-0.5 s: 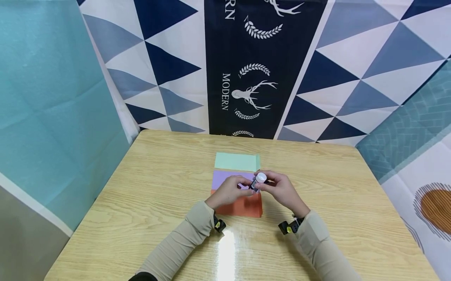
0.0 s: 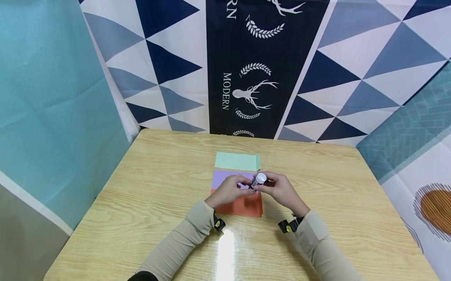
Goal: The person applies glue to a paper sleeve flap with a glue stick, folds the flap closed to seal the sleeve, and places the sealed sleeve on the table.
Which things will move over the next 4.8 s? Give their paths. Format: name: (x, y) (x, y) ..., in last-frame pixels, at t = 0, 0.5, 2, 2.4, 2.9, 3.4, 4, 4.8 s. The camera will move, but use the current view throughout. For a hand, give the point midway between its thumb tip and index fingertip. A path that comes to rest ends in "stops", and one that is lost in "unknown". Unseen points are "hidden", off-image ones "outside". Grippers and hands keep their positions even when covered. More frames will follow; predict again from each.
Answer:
left hand: (263, 189) (262, 188) (251, 202) (250, 205) (248, 206) (248, 203) (248, 203) (253, 203)

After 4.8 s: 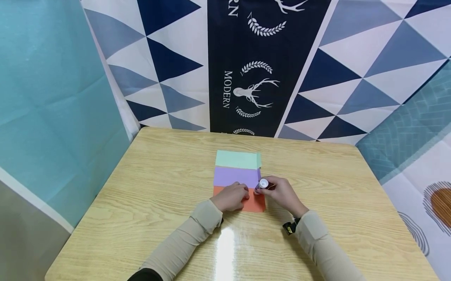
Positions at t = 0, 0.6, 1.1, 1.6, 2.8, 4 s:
black and white glue stick: (261, 187) (263, 196) (263, 204) (267, 197) (262, 202) (262, 201)
right hand: (266, 186) (266, 196) (267, 205) (271, 196) (265, 204) (265, 203)

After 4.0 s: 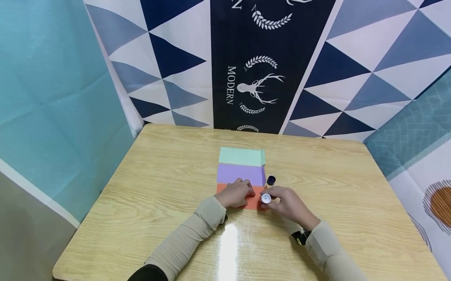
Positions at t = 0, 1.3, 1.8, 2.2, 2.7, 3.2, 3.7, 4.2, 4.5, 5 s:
black and white glue stick: (265, 199) (266, 187) (266, 199) (267, 205) (268, 201) (269, 197) (272, 188) (277, 180) (280, 179) (288, 176)
right hand: (269, 201) (269, 188) (270, 200) (271, 208) (271, 203) (273, 198) (276, 188) (282, 179) (285, 176) (293, 173)

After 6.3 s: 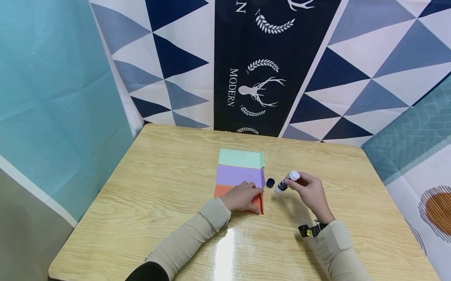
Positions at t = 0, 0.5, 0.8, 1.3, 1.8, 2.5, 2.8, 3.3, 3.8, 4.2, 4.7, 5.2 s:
left hand: (270, 202) (266, 204) (263, 204) (263, 201) (264, 199) (263, 199) (261, 201) (262, 200) (263, 199) (262, 199) (263, 201) (263, 203)

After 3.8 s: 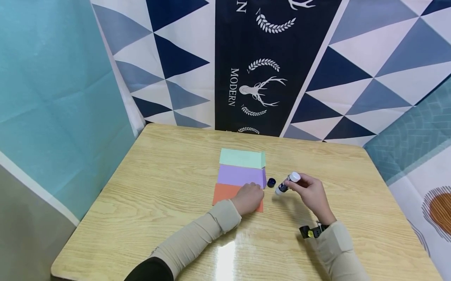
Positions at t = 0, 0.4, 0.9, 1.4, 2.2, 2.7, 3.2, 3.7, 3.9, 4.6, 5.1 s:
left hand: (264, 198) (263, 199) (264, 200) (264, 203) (268, 202) (269, 203) (266, 204) (264, 202) (265, 204) (268, 208) (263, 189)

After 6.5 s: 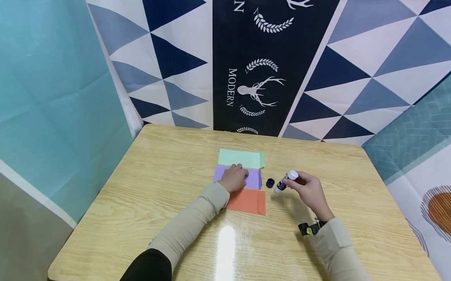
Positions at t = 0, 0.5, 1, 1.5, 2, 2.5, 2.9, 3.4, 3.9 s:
black and white glue stick: (285, 182) (280, 175) (274, 167) (266, 163) (260, 164) (259, 168) (260, 176) (264, 162) (260, 166)
right hand: (291, 178) (287, 171) (280, 163) (271, 162) (265, 164) (264, 170) (264, 179) (267, 164) (263, 168)

